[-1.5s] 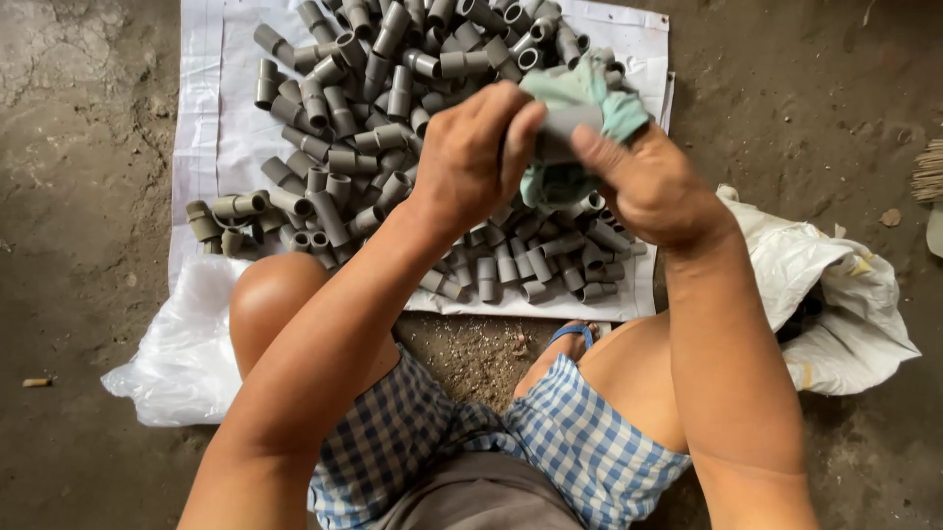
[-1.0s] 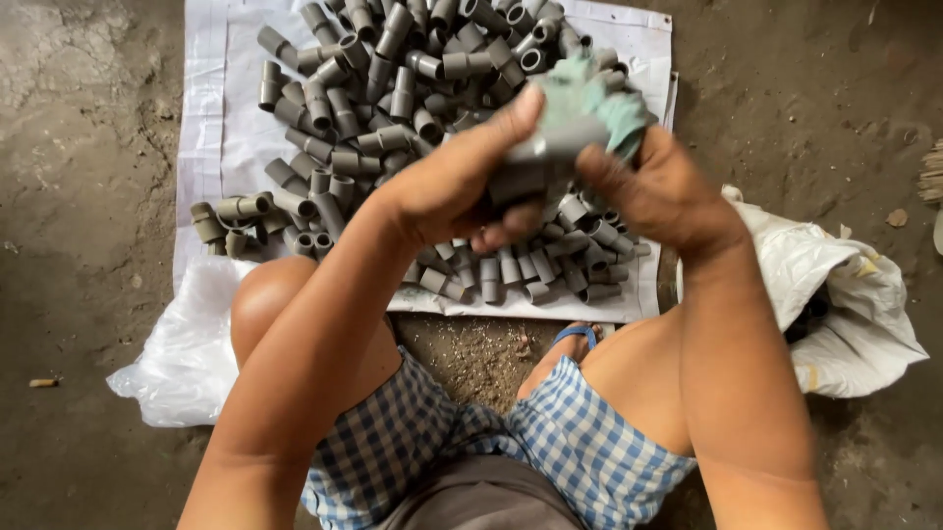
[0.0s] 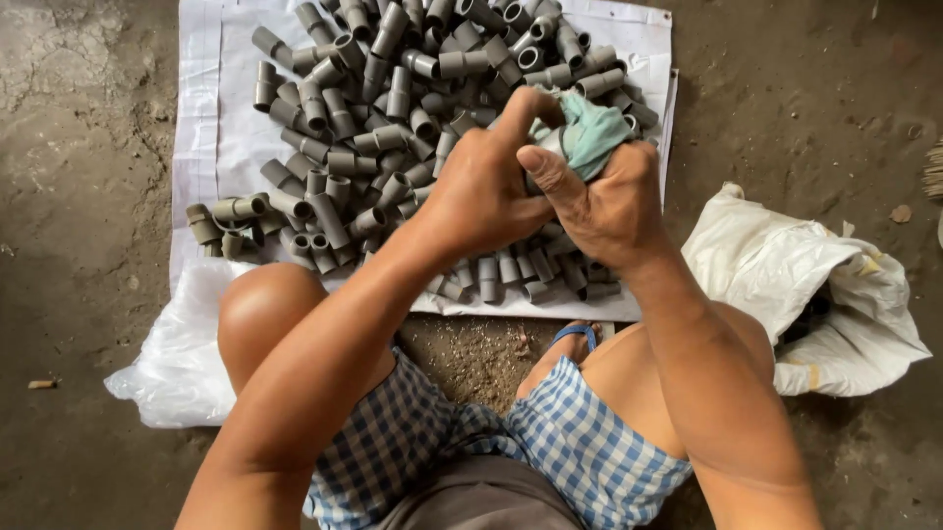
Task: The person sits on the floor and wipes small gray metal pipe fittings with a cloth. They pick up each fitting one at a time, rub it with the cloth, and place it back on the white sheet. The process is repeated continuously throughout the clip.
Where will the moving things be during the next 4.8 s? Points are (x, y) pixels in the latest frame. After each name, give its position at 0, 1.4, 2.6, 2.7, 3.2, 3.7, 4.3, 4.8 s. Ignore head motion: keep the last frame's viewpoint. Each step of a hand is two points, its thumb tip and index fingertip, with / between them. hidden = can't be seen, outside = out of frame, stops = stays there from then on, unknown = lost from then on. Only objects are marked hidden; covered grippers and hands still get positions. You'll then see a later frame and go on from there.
light green cloth: (584, 135) (543, 214) (553, 162) (533, 154) (539, 93) (555, 58) (610, 119) (598, 139)
gray pipe fitting: (542, 144) (488, 117) (505, 99) (463, 83) hidden hidden (535, 133) (552, 133)
left hand: (550, 190)/(552, 119) (432, 79)/(553, 33) (479, 32)/(533, 70) (432, 9)/(482, 45) (486, 76)/(508, 69) (518, 83)/(530, 123) (526, 67)/(544, 115) (575, 154)/(554, 99)
right hand: (528, 157)/(566, 184) (536, 186)/(510, 150) (500, 139)/(523, 133) (494, 152)/(514, 169) (518, 115)/(501, 60) (571, 61)/(520, 91) (595, 112)/(580, 108) (547, 142)/(568, 117)

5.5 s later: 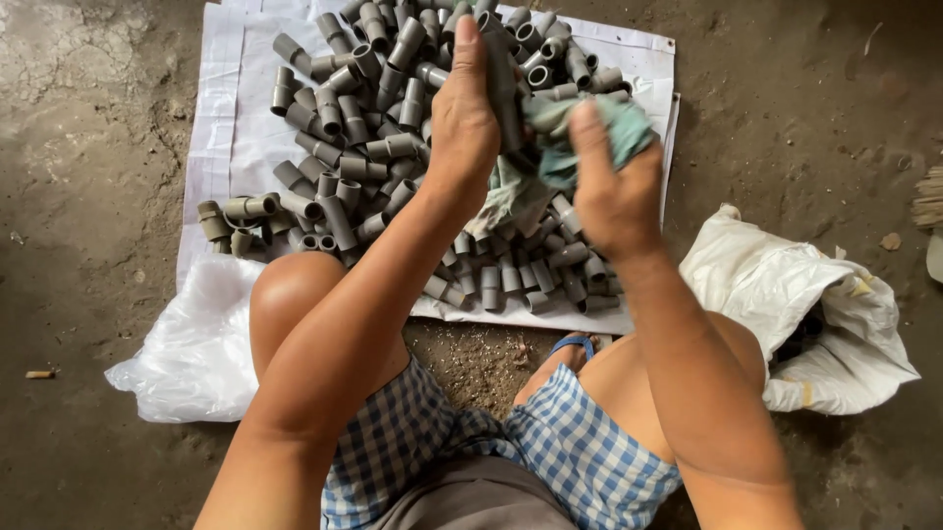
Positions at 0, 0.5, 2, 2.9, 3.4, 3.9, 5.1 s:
light green cloth: (575, 144) (585, 167) (596, 183) (619, 165) (595, 136) (595, 180) (627, 131)
gray pipe fitting: (501, 88) (551, 87) (560, 117) (596, 139) (546, 120) (582, 118) (569, 61)
left hand: (460, 28)/(525, 83) (569, 110)/(570, 64) (538, 91)/(535, 95) (586, 98)/(570, 193) (519, 73)/(514, 114) (587, 151)/(575, 82) (538, 81)/(570, 132)
right hand: (585, 111)/(549, 128) (546, 146)/(576, 111) (547, 182)/(547, 120) (655, 65)/(616, 107) (585, 124)/(582, 107) (622, 102)/(597, 113) (681, 64)/(679, 78)

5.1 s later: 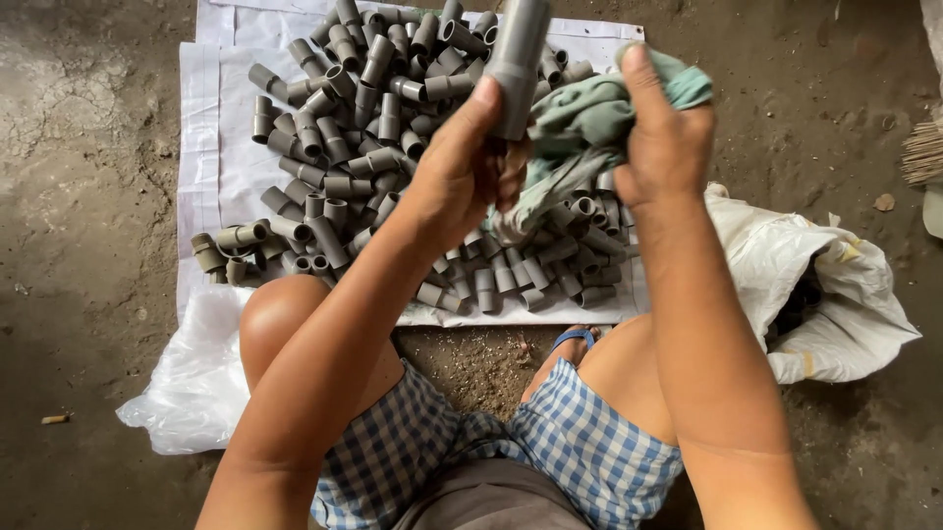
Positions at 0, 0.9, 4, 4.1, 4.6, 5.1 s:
light green cloth: (589, 125) (589, 146) (766, 157) (773, 159) (790, 141) (656, 143)
gray pipe fitting: (516, 66) (590, 108) hidden hidden hidden (810, 311)
gray pipe fitting: hidden hidden (499, 186) (499, 186) (523, 163) (531, 90)
left hand: (487, 88)/(528, 134) (485, 197)/(470, 147) (487, 217)/(485, 187) (494, 208)/(488, 185) (527, 173)/(514, 157) (513, 52)/(515, 82)
right hand: (631, 56)/(633, 69) (561, 120)/(598, 87) (917, 118)/(885, 81) (931, 117)/(888, 84) (914, 75)/(901, 91) (671, 151)/(680, 175)

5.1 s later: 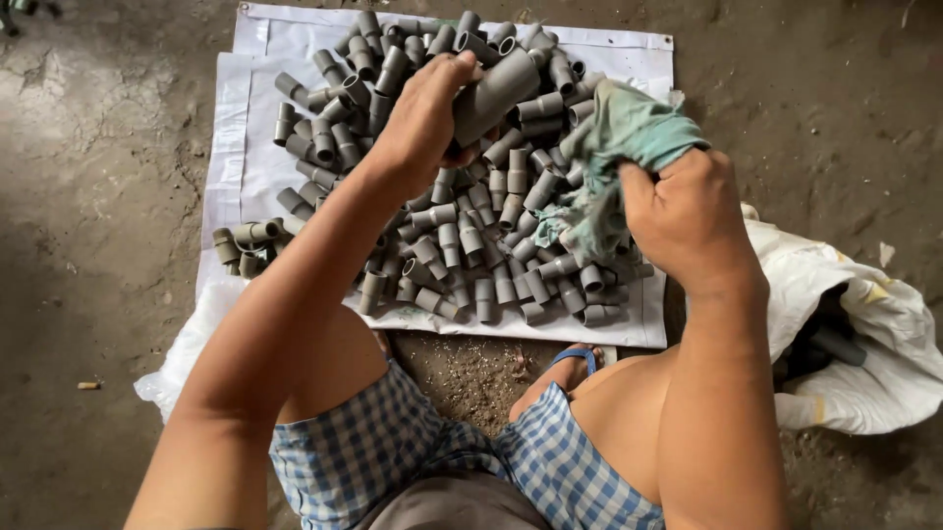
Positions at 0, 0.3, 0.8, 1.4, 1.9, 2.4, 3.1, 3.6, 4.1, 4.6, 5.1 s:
light green cloth: (622, 155) (555, 158) (556, 163) (511, 139) (474, 233) (476, 271) (493, 236) (570, 141) (526, 159) (498, 176) (511, 181)
gray pipe fitting: (494, 97) (453, 113) (433, 131) hidden hidden hidden hidden (427, 125) (434, 168) (448, 217) (444, 208)
left hand: (469, 59)/(479, 89) (423, 82)/(436, 112) (406, 108)/(407, 130) (467, 152)/(464, 160) (478, 153)/(467, 154) (473, 204)/(467, 200) (476, 181)/(467, 178) (378, 80)/(400, 96) (417, 106)/(449, 107) (450, 149)/(469, 133) (441, 150)/(452, 167)
right hand: (638, 163)/(647, 189) (612, 184)/(644, 194) (570, 169)/(590, 182) (499, 124)/(499, 123) (500, 203)/(496, 183) (485, 247)/(509, 235) (498, 231)/(505, 223) (656, 114)/(616, 77) (555, 143)/(527, 97) (527, 192)/(491, 114) (556, 114)/(520, 121)

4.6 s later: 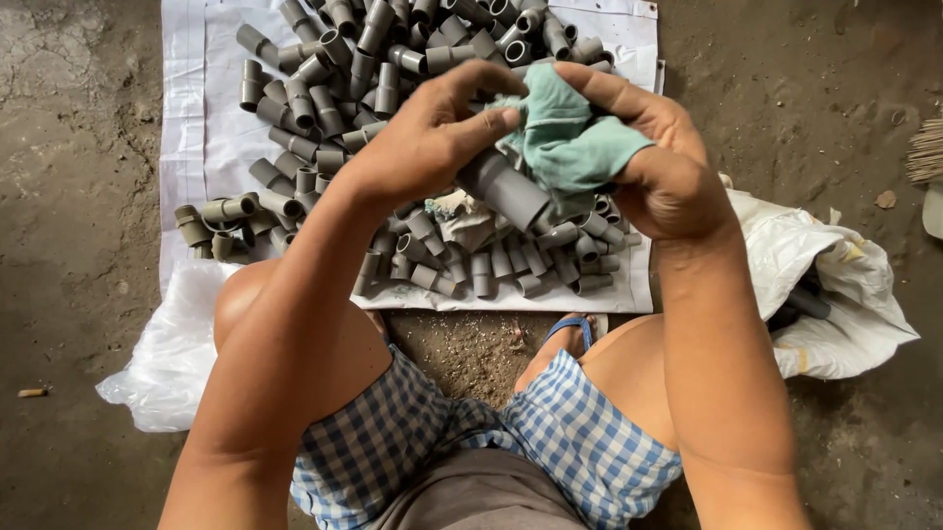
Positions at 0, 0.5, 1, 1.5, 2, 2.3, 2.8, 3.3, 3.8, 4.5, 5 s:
light green cloth: (563, 144) (571, 150) (555, 158) (537, 155) (584, 91) (638, 107) (541, 179) (525, 156) (642, 138) (531, 170) (575, 114)
gray pipe fitting: (504, 188) (493, 180) (489, 193) (484, 174) (540, 217) (480, 82) (528, 113) (472, 78) (377, 46) (537, 144) (544, 130)
left hand: (519, 114)/(526, 98) (496, 115)/(503, 135) (498, 136)/(496, 114) (478, 115)/(461, 142) (557, 148)/(560, 147) (437, 27)/(460, 37) (516, 80)/(495, 89) (500, 33)/(558, 68) outside/(424, 33) (497, 144)/(514, 116) (511, 154)/(538, 73)
right hand: (598, 161)/(554, 77) (632, 77)/(584, 85) (597, 98)/(583, 91) (598, 140)/(600, 144) (543, 110)/(533, 86) (527, 159)/(525, 141) (568, 116)/(528, 114) (511, 140)/(509, 137) (591, 100)/(592, 110) (538, 190)/(520, 197) (592, 100)/(583, 146)

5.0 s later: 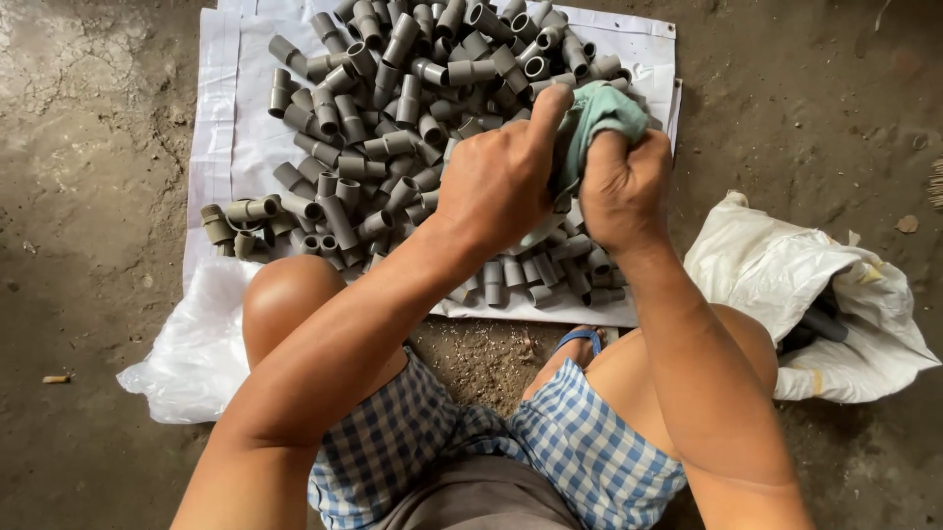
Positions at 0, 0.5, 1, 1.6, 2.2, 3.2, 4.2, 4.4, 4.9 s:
light green cloth: (592, 130) (599, 129) (556, 147) (634, 95) (604, 111) (562, 153) (586, 148) (557, 159) (583, 143)
gray pipe fitting: (561, 144) (553, 153) (545, 115) (592, 98) (572, 106) (567, 107) (560, 102) (547, 111) (553, 132)
left hand: (528, 166)/(558, 90) (548, 199)/(573, 124) (515, 80)/(516, 116) (609, 119)/(591, 100) (576, 112)/(563, 113) (548, 80)/(537, 111) (537, 74)/(518, 106) (528, 60)/(527, 116) (557, 100)/(556, 161)
right hand: (609, 117)/(599, 161) (614, 107)/(587, 160) (565, 119)/(542, 112) (659, 58)/(642, 87) (630, 71)/(597, 95) (550, 145)/(545, 132) (624, 89)/(574, 109) (545, 146)/(540, 126) (552, 145)/(557, 136)

